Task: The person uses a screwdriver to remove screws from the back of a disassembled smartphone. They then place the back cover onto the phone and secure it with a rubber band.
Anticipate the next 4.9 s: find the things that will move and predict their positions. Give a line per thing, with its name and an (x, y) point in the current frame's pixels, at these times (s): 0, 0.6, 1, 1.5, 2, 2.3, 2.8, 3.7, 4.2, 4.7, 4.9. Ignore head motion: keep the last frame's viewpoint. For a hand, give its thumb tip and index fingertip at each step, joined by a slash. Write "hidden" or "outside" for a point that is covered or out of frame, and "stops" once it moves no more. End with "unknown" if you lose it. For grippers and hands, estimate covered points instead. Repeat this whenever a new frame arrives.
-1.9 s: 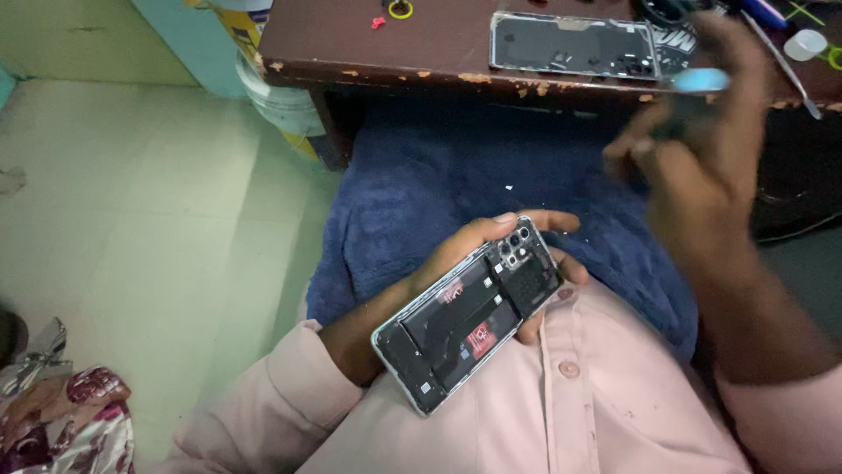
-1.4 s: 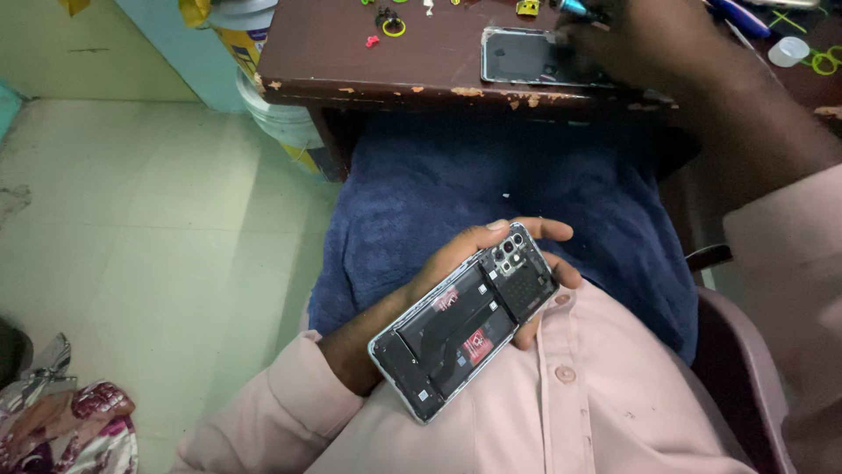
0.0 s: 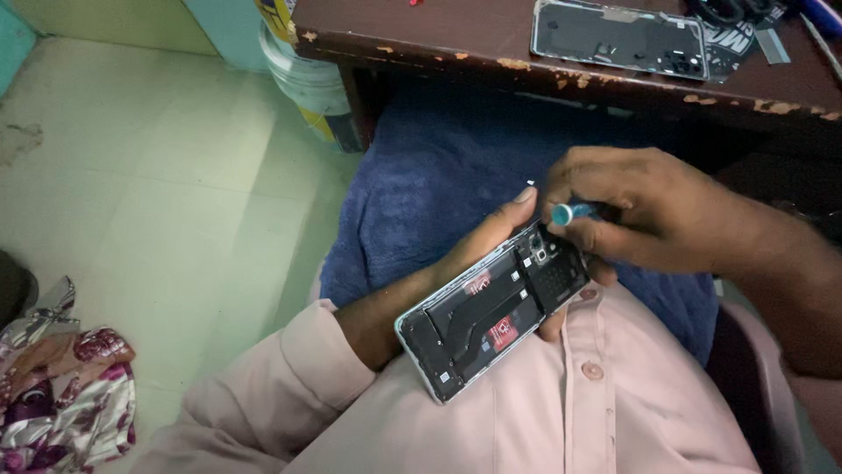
teal precision screwdriver: (576, 213) (567, 227) (579, 217) (575, 194) (576, 191) (579, 191) (582, 181) (647, 192) (642, 198) (639, 206) (638, 211)
left hand: (522, 186)/(593, 239) (524, 185)/(601, 229) (523, 191)/(594, 241) (529, 186)/(581, 249) (531, 191)/(593, 241) (538, 199)/(599, 257) (538, 225)/(600, 257) (529, 226)/(567, 286) (531, 224)/(577, 284) stops
right hand: (565, 233)/(550, 214) (559, 240)/(531, 220) (557, 243)/(544, 224) (547, 241)/(538, 237) (546, 237)/(540, 233) (550, 235)/(550, 231) (554, 209)/(552, 221) (611, 211)/(727, 124) (605, 214)/(724, 137) (597, 217)/(712, 155) (600, 223)/(715, 167)

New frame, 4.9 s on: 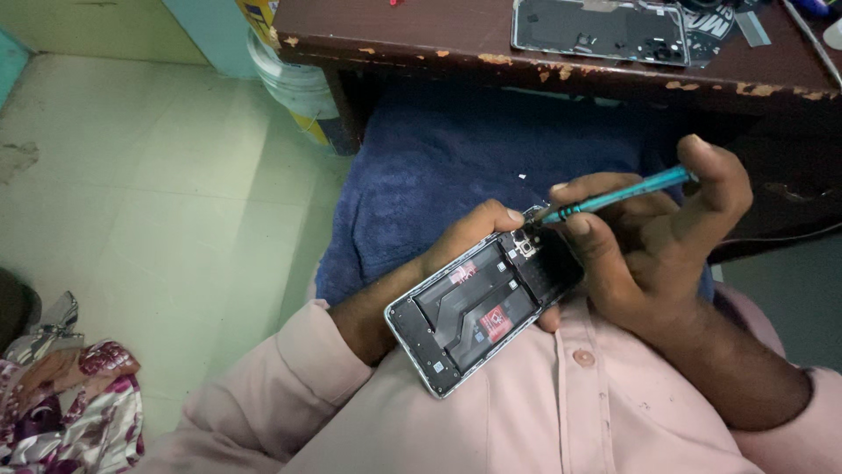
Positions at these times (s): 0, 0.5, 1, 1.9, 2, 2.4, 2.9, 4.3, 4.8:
teal precision screwdriver: (616, 196) (621, 202) (597, 233) (585, 225) (596, 217) (583, 213) (584, 213) (583, 204) (574, 211)
left hand: (517, 215)/(564, 273) (515, 217)/(559, 273) (520, 216)/(584, 253) (522, 221)/(588, 248) stops
right hand: (581, 211)/(686, 147) (579, 217)/(683, 156) (623, 220)/(615, 210) (608, 238)/(587, 182) (629, 233)/(584, 170) (617, 215)/(580, 160) (607, 203)/(575, 144) (617, 210)/(576, 133) (600, 211)/(569, 152)

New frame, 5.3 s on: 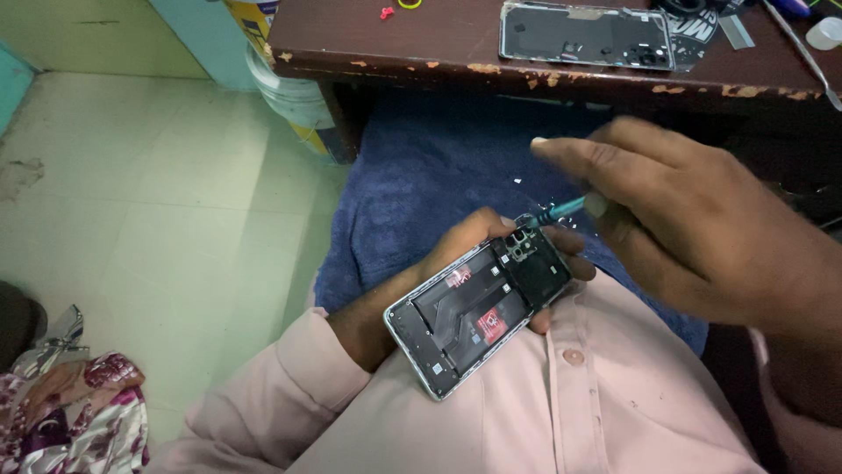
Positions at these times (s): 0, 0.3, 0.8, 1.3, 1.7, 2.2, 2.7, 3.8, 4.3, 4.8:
opened smartphone: (478, 307) (481, 306) (478, 308) (482, 269) (488, 270) stops
teal precision screwdriver: (568, 208) (557, 215) (603, 189) (785, 5) (762, 16) (742, 18) (731, 0) (785, 13) stops
left hand: (513, 224)/(578, 248) (513, 225)/(574, 251) (503, 216)/(574, 233) (473, 187)/(519, 161) (471, 169)/(527, 150) (472, 167)/(534, 156) (473, 169)/(537, 160) (472, 171)/(541, 164) (473, 170)/(542, 168) (472, 173)/(543, 171)
right hand: (602, 215)/(551, 150) (600, 224)/(537, 173) (600, 183)/(574, 152) (765, 49)/(748, 34) (740, 51)/(739, 31) (722, 52)/(723, 34) (658, 40)/(660, 20) (574, 69)/(575, 45) (585, 70)/(586, 53) (586, 53)/(595, 33)

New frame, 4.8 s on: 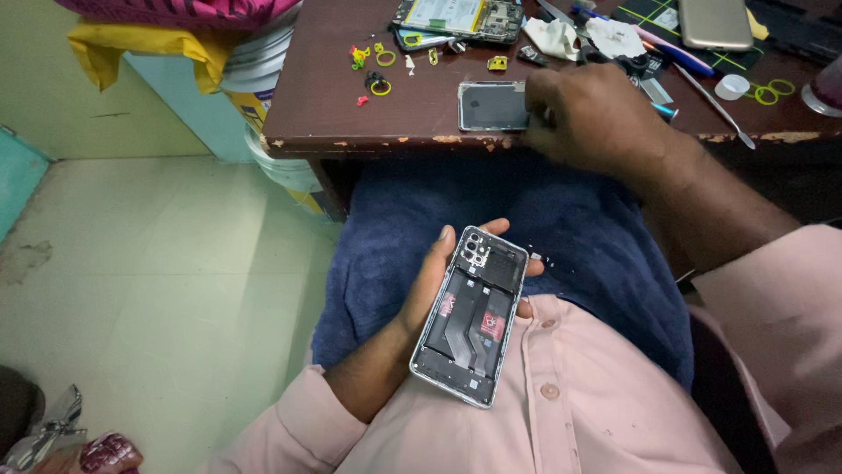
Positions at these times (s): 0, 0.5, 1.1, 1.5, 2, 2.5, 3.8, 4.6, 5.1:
right hand: (532, 124)/(537, 108) (533, 116)/(523, 97) (484, 100)/(481, 86) (502, 96)/(507, 81) (526, 94)/(518, 86) (540, 56)/(525, 63) (542, 120)/(540, 107) (543, 81)/(547, 85) (534, 140)/(524, 116)

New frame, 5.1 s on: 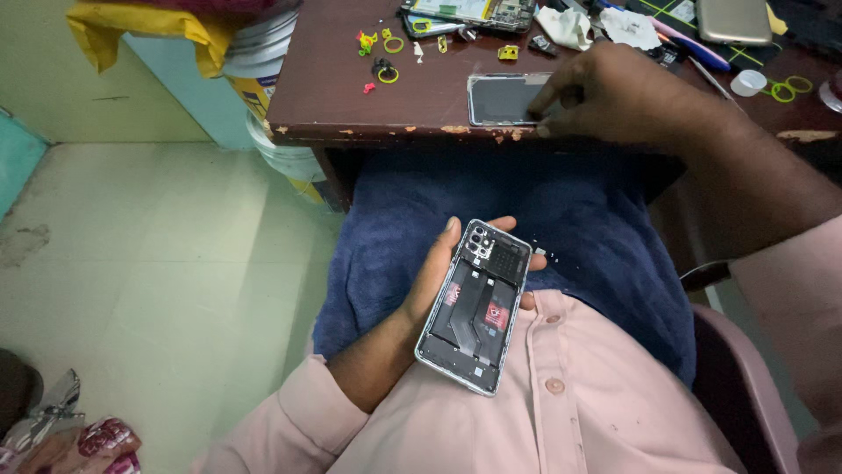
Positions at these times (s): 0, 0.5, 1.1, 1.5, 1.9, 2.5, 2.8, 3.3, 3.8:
right hand: (544, 132)/(533, 108) (551, 117)/(547, 103) (588, 16)/(596, 40) (562, 105)/(563, 92) (559, 114)/(566, 97) (507, 49)/(513, 43) (498, 55)/(493, 47) (534, 63)/(544, 46) (549, 60)/(538, 45)

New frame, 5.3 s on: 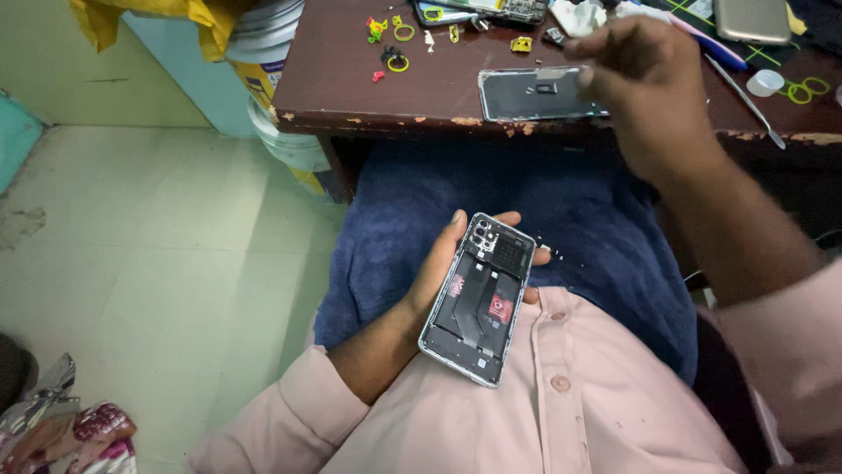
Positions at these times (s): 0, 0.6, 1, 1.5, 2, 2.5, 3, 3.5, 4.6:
opened smartphone: (478, 299) (482, 305) (482, 303) (478, 302) (475, 300) (490, 279) (498, 291) (480, 268) (467, 266)
small black SIM tray: (546, 88) (546, 88) (546, 88) (537, 90) (554, 162) (577, 256) (562, 272) (577, 256) (540, 308)
left hand: (459, 212)/(521, 215) (456, 209)/(530, 206) (459, 208)/(529, 208) (454, 208)/(526, 211) (474, 232)/(516, 212) (510, 246)/(523, 234) (516, 251)/(532, 233) (460, 209)/(483, 172) (432, 215)/(445, 239)
right hand: (584, 76)/(584, 51) (588, 84)/(593, 63) (571, 87)/(573, 69) (560, 90)/(556, 68) (599, 75)/(597, 57) (578, 269)/(584, 257) (566, 293)/(567, 270) (585, 273)/(591, 258) (554, 336)/(556, 323)

